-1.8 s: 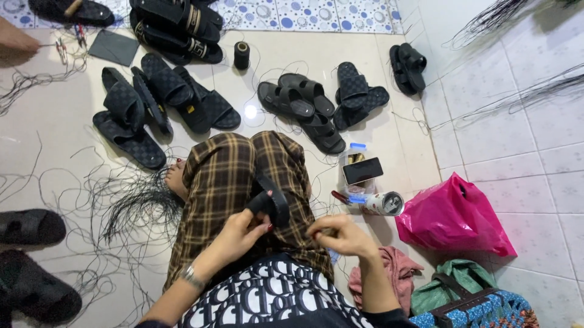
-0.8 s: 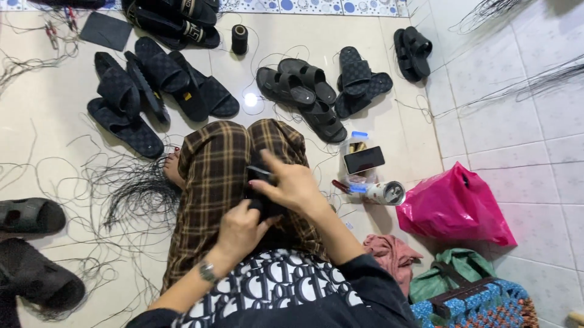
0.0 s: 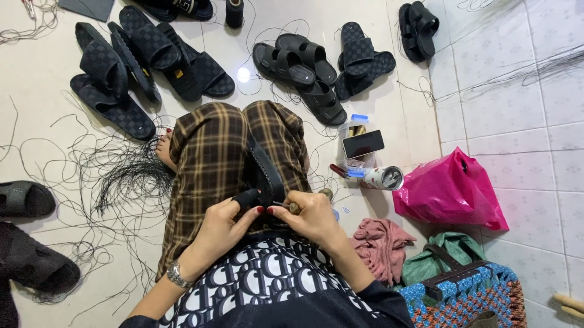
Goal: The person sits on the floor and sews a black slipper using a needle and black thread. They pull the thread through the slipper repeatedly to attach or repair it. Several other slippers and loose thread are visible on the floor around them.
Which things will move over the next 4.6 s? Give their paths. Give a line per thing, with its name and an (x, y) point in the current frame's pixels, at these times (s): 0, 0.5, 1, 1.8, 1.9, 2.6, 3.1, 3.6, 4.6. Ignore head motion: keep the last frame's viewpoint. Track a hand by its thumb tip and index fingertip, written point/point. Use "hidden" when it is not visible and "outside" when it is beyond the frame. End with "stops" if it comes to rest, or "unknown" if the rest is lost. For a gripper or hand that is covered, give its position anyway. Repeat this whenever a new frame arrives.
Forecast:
wooden-handled sewing awl: (292, 208) (296, 209) (298, 208) (305, 208) (305, 209) (312, 207) (306, 204) (299, 201) (288, 211)
black sewing thread strand: (270, 207) (265, 208) (268, 198) (249, 213) (256, 209) hidden hidden hidden (272, 210)
left hand: (254, 212)/(250, 207) (258, 204)/(249, 217) (259, 183)/(248, 196) (84, 204)/(60, 205) (183, 207)/(149, 203) (287, 206)/(270, 192) (284, 205)/(273, 185) (282, 203)/(267, 184) (267, 214)/(265, 204)
right hand: (273, 209)/(285, 207) (276, 205)/(280, 215) (278, 205)/(279, 212) (307, 220)/(292, 200) (302, 219)/(285, 201) (310, 220)/(294, 194) (311, 208)/(294, 197) (296, 208)/(285, 197) (295, 214)/(289, 208)

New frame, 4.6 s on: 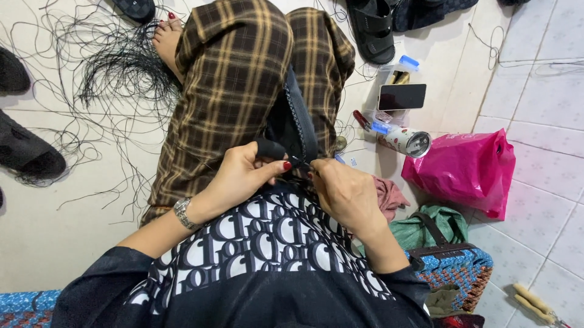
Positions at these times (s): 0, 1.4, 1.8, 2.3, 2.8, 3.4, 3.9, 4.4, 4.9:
wooden-handled sewing awl: (312, 169) (323, 176) (324, 172) (310, 170) (344, 195) (338, 194) (321, 185) (521, 189) (326, 175)
black sewing thread strand: (294, 164) hidden hidden (291, 164) (312, 181) (305, 182) (330, 173) (357, 163) (295, 174)
left hand: (287, 168)/(287, 154) (284, 179)/(282, 179) (289, 178)/(280, 184) (281, 166)/(276, 155) (284, 177)/(289, 152) (297, 167)/(295, 146) (277, 181)/(265, 177) (79, 96)/(38, 88) (285, 177)/(276, 183)
right hand: (318, 174)/(314, 166) (325, 186)/(305, 164) (325, 182)/(309, 162) (313, 175)/(309, 169) (350, 209)/(336, 182) (313, 197)/(314, 195) (307, 192)/(299, 180) (506, 172)/(528, 172) (302, 171)/(307, 168)

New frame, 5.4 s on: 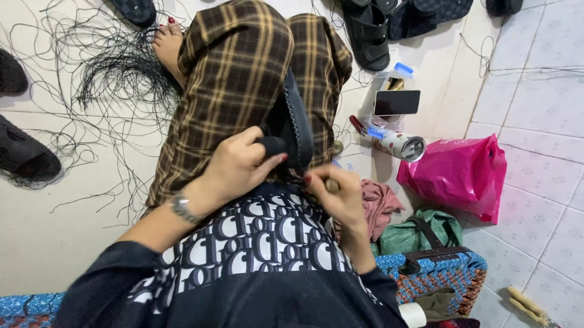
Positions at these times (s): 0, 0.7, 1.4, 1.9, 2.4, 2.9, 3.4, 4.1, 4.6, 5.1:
wooden-handled sewing awl: (328, 184) (330, 170) (332, 166) (328, 167) (327, 166) (313, 178) (309, 174) (345, 200) (326, 190) (520, 182)
black sewing thread strand: (297, 173) (278, 165) hidden hidden hidden hidden (290, 172) (310, 189) (298, 182) (358, 168)
left hand: (286, 158)/(261, 163) (251, 145)/(180, 87) (304, 163)/(299, 136) (301, 138)/(282, 143) (301, 127)/(280, 140) (291, 180)/(260, 180) (279, 178)/(282, 161) (293, 171)/(294, 153) (281, 183)/(279, 171) (54, 99)/(27, 94)
right hand: (303, 178)/(302, 179) (331, 189)/(311, 156) (334, 175)/(317, 159) (333, 181)/(315, 162) (326, 177)/(313, 160) (308, 185)/(305, 166) (312, 180)/(308, 172) (318, 203)/(320, 199) (328, 196)/(316, 187) (503, 165)/(526, 166)

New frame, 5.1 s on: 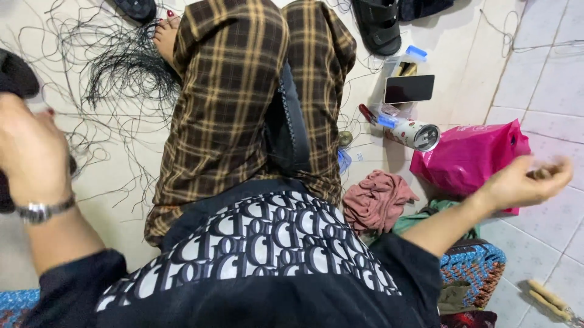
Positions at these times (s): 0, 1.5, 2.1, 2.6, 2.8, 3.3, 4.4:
black slipper with stitched sole edge: (288, 118) (288, 118) (290, 99) (294, 95) stops
wooden-handled sewing awl: (540, 173) (294, 219) (332, 164) (330, 160) (328, 159) (316, 160) (345, 190)
black sewing thread strand: (360, 162) hidden hidden hidden hidden hidden (308, 180)
left hand: (54, 99)/(26, 96) (249, 155)/(256, 163) (298, 162)/(283, 140) (306, 154)/(290, 136) (305, 154)/(288, 137) (296, 159)/(282, 140) (294, 166)/(293, 145)
right hand: (522, 155)/(548, 157) (291, 221)/(278, 210) (331, 182)/(312, 152) (332, 167)/(315, 150) (328, 167)/(312, 150) (313, 170)/(306, 156) (319, 192)/(318, 189)

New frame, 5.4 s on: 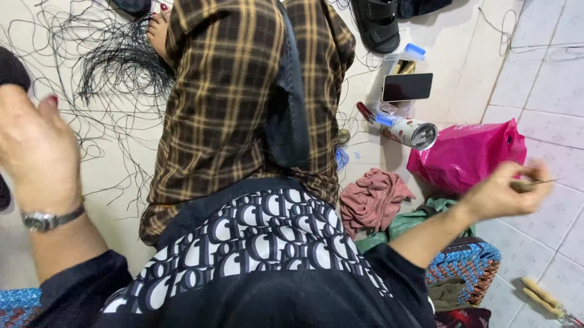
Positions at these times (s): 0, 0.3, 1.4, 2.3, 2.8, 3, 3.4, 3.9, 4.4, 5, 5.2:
black slipper with stitched sole edge: (288, 96) (290, 95) (289, 96) (298, 95) (285, 103) (289, 96) (290, 90) (292, 91) (283, 84) (271, 118) (272, 118)
wooden-handled sewing awl: (524, 185) (373, 172) (324, 162) (324, 158) (310, 166) (309, 159) (356, 182) (344, 176) (486, 227) (294, 176) (291, 173)
black sewing thread strand: (351, 166) (330, 163) (276, 155) hidden hidden (289, 161) (317, 166) (305, 172) (379, 182) hidden hidden
left hand: (57, 91)/(20, 76) (274, 166)/(256, 176) (73, 128)/(42, 134) (301, 159)/(289, 137) (274, 186)/(273, 179) (272, 175)/(277, 161) (281, 169)/(289, 143) (293, 162)/(291, 143) (300, 159)/(272, 143) (271, 180)/(250, 173) (270, 180)/(249, 172)
right hand: (507, 168)/(522, 175) (358, 174)/(369, 137) (325, 175)/(306, 153) (325, 166)/(308, 151) (315, 172)/(312, 160) (318, 169)/(314, 160) (357, 197)/(341, 163) (318, 179)/(321, 175) (503, 218)/(518, 221) (298, 184)/(280, 167) (295, 179)/(275, 163)

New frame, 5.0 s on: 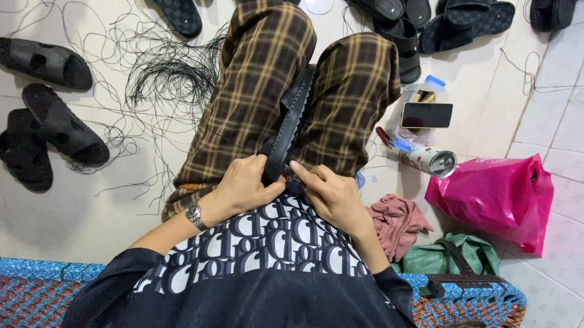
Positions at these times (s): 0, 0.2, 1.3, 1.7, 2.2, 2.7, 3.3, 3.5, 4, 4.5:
black slipper with stitched sole edge: (290, 123) (291, 123) (289, 127) (283, 127) (286, 121) (280, 119) (283, 121) (283, 120) (282, 117) (274, 115)
wooden-handled sewing awl: (306, 178) (303, 174) (292, 169) (290, 170) (278, 161) (273, 157) (274, 154) (274, 153) (272, 155) (301, 172)
black sewing thread strand: hidden hidden hidden hidden hidden hidden (235, 146) (241, 148) (246, 151) (267, 155)
left hand: (285, 181)/(266, 174) (283, 180)/(265, 173) (280, 176)/(266, 169) (274, 173)/(262, 167) (271, 174)/(262, 164) (255, 165)/(243, 161) (215, 163)/(217, 150) (218, 164)/(231, 154) (250, 167)/(242, 156) (254, 159)/(236, 151)
right hand: (309, 185)/(294, 167) (306, 181)/(290, 163) (289, 172)/(276, 159) (286, 173)/(281, 155) (280, 162)/(262, 144) (276, 164)/(267, 141) (276, 163)/(269, 138) (277, 164)/(269, 138) (270, 162)/(268, 141) (295, 185)/(284, 158)

